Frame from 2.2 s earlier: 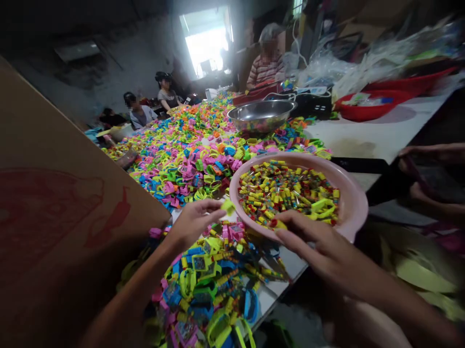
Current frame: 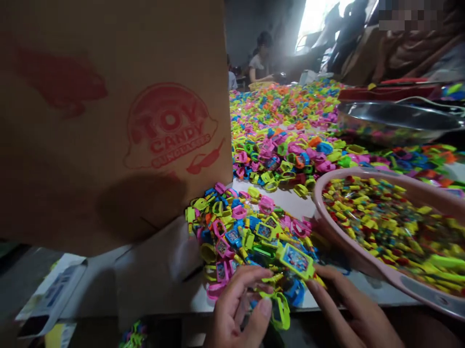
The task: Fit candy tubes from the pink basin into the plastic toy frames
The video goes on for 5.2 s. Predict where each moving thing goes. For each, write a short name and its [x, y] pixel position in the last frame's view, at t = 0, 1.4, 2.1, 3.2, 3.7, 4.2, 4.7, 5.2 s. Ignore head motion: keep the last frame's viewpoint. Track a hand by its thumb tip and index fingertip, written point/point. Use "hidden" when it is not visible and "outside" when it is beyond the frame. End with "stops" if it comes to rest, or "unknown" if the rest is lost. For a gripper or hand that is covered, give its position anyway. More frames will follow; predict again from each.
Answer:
lime-yellow toy watch frame: [294, 260] [221, 224] hidden hidden hidden hidden hidden hidden
left hand: [268, 297]/[270, 279] [211, 288]/[222, 295] [210, 239]/[217, 242] [225, 204]/[222, 206] [223, 212]/[221, 215] [269, 173]/[258, 183] [280, 178]/[275, 174] [279, 185]/[275, 181]
right hand: [301, 280]/[298, 271] [233, 215]/[228, 220] [308, 212]/[303, 212] unknown

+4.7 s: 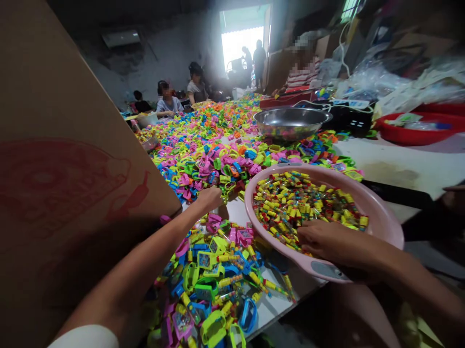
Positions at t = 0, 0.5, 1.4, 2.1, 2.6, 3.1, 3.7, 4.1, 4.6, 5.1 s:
lime-yellow toy watch frame: hidden hidden [215, 310] outside outside [202, 342] [151, 281] [154, 284] hidden hidden
candy tube with yellow cap and red tip: hidden hidden hidden outside outside [212, 340] [167, 290] hidden hidden hidden
left hand: [224, 200]/[220, 197] [226, 207]/[222, 204] [213, 336]/[217, 339] outside outside outside outside outside [195, 249]/[198, 238] [214, 193]/[220, 194]
right hand: [305, 242]/[308, 249] [285, 240]/[278, 245] unknown

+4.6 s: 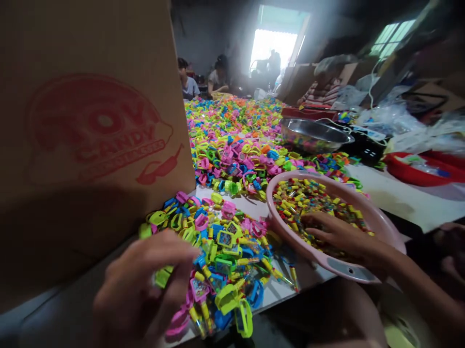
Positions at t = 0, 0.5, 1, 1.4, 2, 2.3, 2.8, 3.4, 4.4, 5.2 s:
green toy watch frame: hidden hidden [250, 196] [282, 294] [278, 325] [290, 343] [273, 334] [217, 260] [206, 266] [206, 266]
candy tube with yellow cap and red tip: hidden hidden [320, 228] [321, 335] outside outside outside [228, 275] stops
left hand: [220, 226]/[222, 217] [227, 182]/[232, 185] [250, 206]/[245, 205] [286, 317]/[276, 325] outside/[285, 338] outside outside [211, 342]/outside outside [241, 190]/[241, 188]
right hand: [304, 226]/[302, 222] [315, 239]/[313, 244] [321, 241]/[307, 227] [313, 344]/[287, 329] outside outside outside [231, 278]/[228, 279] [310, 245]/[306, 239] [302, 232]/[304, 236]

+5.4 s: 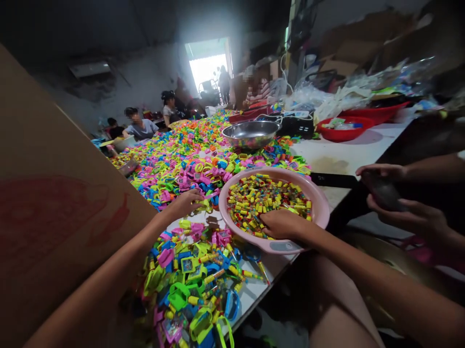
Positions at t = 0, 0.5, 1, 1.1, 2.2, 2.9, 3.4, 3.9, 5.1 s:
lime-yellow toy watch frame: [204, 205] [198, 233] [196, 265] [201, 269] [197, 305] [148, 254] [179, 273] hidden hidden
candy tube with yellow cap and red tip: hidden hidden [253, 244] [244, 274] [223, 328] hidden hidden hidden hidden
lime-yellow toy watch frame: [284, 227] [284, 227] [284, 227] [284, 227] [284, 227] [284, 227] [271, 218] [264, 217] hidden
left hand: [204, 204]/[204, 205] [199, 244]/[193, 244] [194, 290]/[198, 281] [200, 292]/[204, 283] [205, 330]/[196, 332] [145, 274]/[148, 267] [169, 290]/[168, 307] unknown
right hand: [262, 231]/[266, 226] [249, 226]/[253, 220] [248, 252]/[239, 239] [239, 279]/[230, 261] [215, 331]/[214, 325] [279, 224]/[288, 221] [273, 225]/[287, 227] [272, 218]/[277, 210] [190, 314]/[185, 306]

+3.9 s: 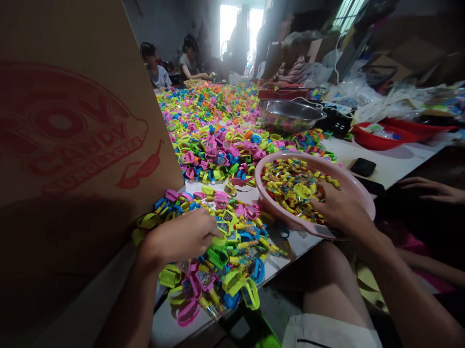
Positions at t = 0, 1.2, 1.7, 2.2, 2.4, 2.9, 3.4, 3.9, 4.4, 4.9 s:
lime-yellow toy watch frame: hidden [230, 185] [230, 185] [230, 185] [235, 189] [257, 208] [321, 261] [304, 304] [310, 318] [322, 330]
candy tube with yellow cap: hidden hidden hidden hidden hidden hidden [363, 285] outside outside outside
right hand: [312, 196]/[315, 191] [232, 256]/[228, 249] [310, 185]/[314, 179] [319, 185]/[318, 187] [320, 186]/[315, 186] [340, 188]/[339, 191] [375, 294]/[339, 280] outside outside outside

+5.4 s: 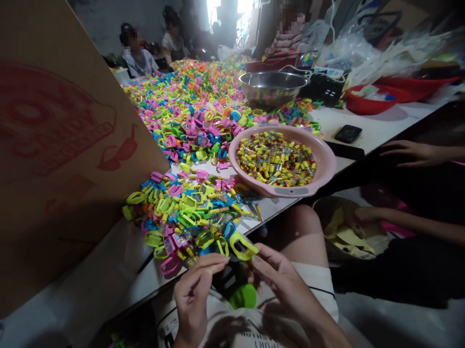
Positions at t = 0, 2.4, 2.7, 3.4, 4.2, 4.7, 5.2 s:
lime-yellow toy watch frame: [243, 246] hidden [232, 222] stops
pink toy watch frame: hidden [217, 198] [223, 247] outside [220, 321] [220, 312] [224, 310]
right hand: [246, 254]/[242, 261] [235, 214]/[230, 206] [229, 256]/[217, 238] outside [224, 327]/outside [222, 329]/[234, 320] [232, 315]/[240, 328]

